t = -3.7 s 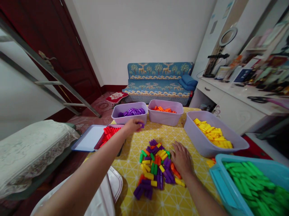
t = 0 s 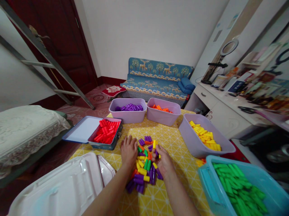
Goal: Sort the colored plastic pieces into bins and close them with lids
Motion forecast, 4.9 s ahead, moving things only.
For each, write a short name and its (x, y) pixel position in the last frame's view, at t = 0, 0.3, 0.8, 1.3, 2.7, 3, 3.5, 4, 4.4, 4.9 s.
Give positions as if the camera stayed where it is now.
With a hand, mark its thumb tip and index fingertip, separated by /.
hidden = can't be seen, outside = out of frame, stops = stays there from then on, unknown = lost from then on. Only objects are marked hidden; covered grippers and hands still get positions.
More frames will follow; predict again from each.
pile of mixed colored plastic pieces: (145, 164) (145, 164) (145, 164) (145, 164) (151, 153) stops
right hand: (155, 145)/(155, 148) (150, 143)/(151, 143) (154, 145)/(154, 143) (172, 144)/(171, 142) (167, 157)/(165, 152) (164, 163)/(163, 157) (160, 150)/(158, 144) (163, 149)/(162, 145) (165, 149)/(163, 143) (163, 146)/(162, 144)

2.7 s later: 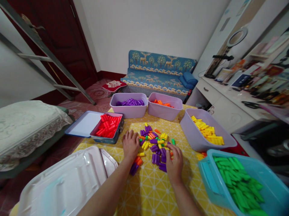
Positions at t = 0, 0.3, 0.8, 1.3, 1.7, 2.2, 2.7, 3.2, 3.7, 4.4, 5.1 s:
bunch of purple plastic pieces: hidden hidden hidden hidden hidden hidden (168, 141) (170, 140) (149, 124) hidden hidden
right hand: (168, 150)/(166, 146) (165, 156)/(164, 151) (161, 144)/(159, 138) (164, 143)/(163, 139) (166, 143)/(164, 138) (164, 140)/(164, 138) (169, 141)/(165, 137) (168, 141)/(169, 135) (148, 126)/(148, 126) (166, 137)/(163, 135) (150, 138)/(147, 133)

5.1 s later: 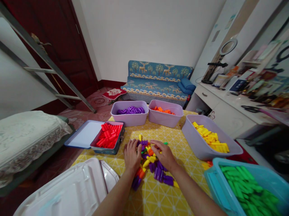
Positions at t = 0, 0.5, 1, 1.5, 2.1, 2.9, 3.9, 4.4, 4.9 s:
pile of mixed colored plastic pieces: (150, 159) (157, 165) stops
bunch of yellow plastic pieces: hidden hidden hidden hidden hidden hidden (150, 150) (150, 143) (151, 144)
left hand: (139, 145)/(139, 140) (141, 146)/(140, 141) (143, 149)/(145, 146) (145, 147)/(148, 144) (150, 136)/(147, 139) (137, 137)/(142, 131) (148, 154)/(155, 145) (150, 139)/(151, 141) (155, 147)/(152, 140)
right hand: (152, 147)/(149, 142) (166, 153)/(166, 145) stops

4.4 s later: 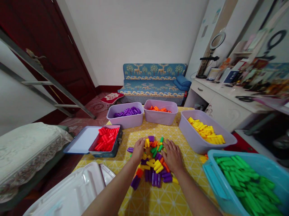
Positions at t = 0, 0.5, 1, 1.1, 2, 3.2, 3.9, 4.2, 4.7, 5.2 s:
bunch of yellow plastic pieces: (147, 143) (147, 143) (153, 144) (159, 147) hidden hidden hidden hidden hidden hidden
left hand: (146, 138)/(148, 141) (151, 146)/(149, 139) (155, 145)/(153, 146) (160, 148)/(158, 147) (143, 175)/(137, 162) (147, 149)/(147, 143) (140, 148)/(137, 141) (139, 148)/(136, 142) (138, 148)/(138, 142) (137, 148)/(138, 143)
right hand: (163, 150)/(163, 143) (163, 150)/(163, 143) (163, 150)/(163, 143) (163, 150)/(163, 143) (164, 151)/(164, 144) (167, 149)/(165, 144) (141, 139)/(138, 138) (149, 145)/(146, 144) (150, 150)/(146, 147) (139, 149)/(137, 148)

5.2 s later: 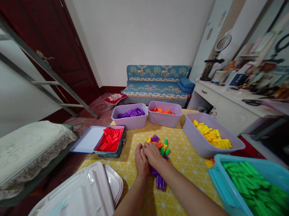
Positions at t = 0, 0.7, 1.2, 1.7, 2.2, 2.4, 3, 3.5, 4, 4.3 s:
pile of mixed colored plastic pieces: (160, 163) (160, 163) (160, 163) (160, 163) (160, 163) (160, 163) (157, 153) stops
bunch of purple plastic pieces: (153, 149) (156, 146) (154, 117) (151, 138) hidden hidden hidden hidden hidden hidden
yellow plastic piece: hidden (181, 185) (181, 185) (181, 185) (181, 185) (181, 185) (164, 173) stops
left hand: (141, 149)/(142, 145) (144, 150)/(145, 145) (145, 150)/(145, 145) (145, 150)/(145, 145) (145, 150)/(146, 145) (145, 150)/(146, 145) (150, 151)/(151, 146) stops
right hand: (143, 150)/(141, 150) (157, 146)/(156, 144) (150, 118)/(149, 115) (148, 141)/(148, 143) (175, 155)/(174, 149) (174, 190)/(176, 168) (162, 148)/(155, 142) (164, 146)/(162, 143) (215, 153)/(206, 148) (171, 155)/(172, 146)

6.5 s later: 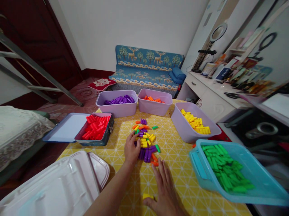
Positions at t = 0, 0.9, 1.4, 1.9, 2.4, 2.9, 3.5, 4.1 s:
green plastic piece: (158, 148) (155, 141) (154, 143) (209, 140) hidden hidden hidden hidden
yellow plastic piece: (148, 196) (166, 169) (166, 169) (166, 169) (166, 169) (154, 148) stops
orange plastic piece: (156, 163) (154, 149) (161, 153) (170, 157) (170, 157) (152, 142) stops
left hand: (139, 139)/(140, 135) (138, 140)/(139, 134) (138, 139)/(140, 135) (139, 139)/(140, 135) (138, 140)/(140, 135) (136, 138)/(138, 134) (130, 138)/(131, 133) (140, 130)/(144, 127)
right hand: (149, 186)/(155, 161) (157, 142)/(155, 140) (156, 144)/(155, 143) (204, 140)/(200, 138) (168, 171)/(176, 157) (161, 145)/(156, 137) (158, 142)/(160, 133) (158, 142)/(161, 133)

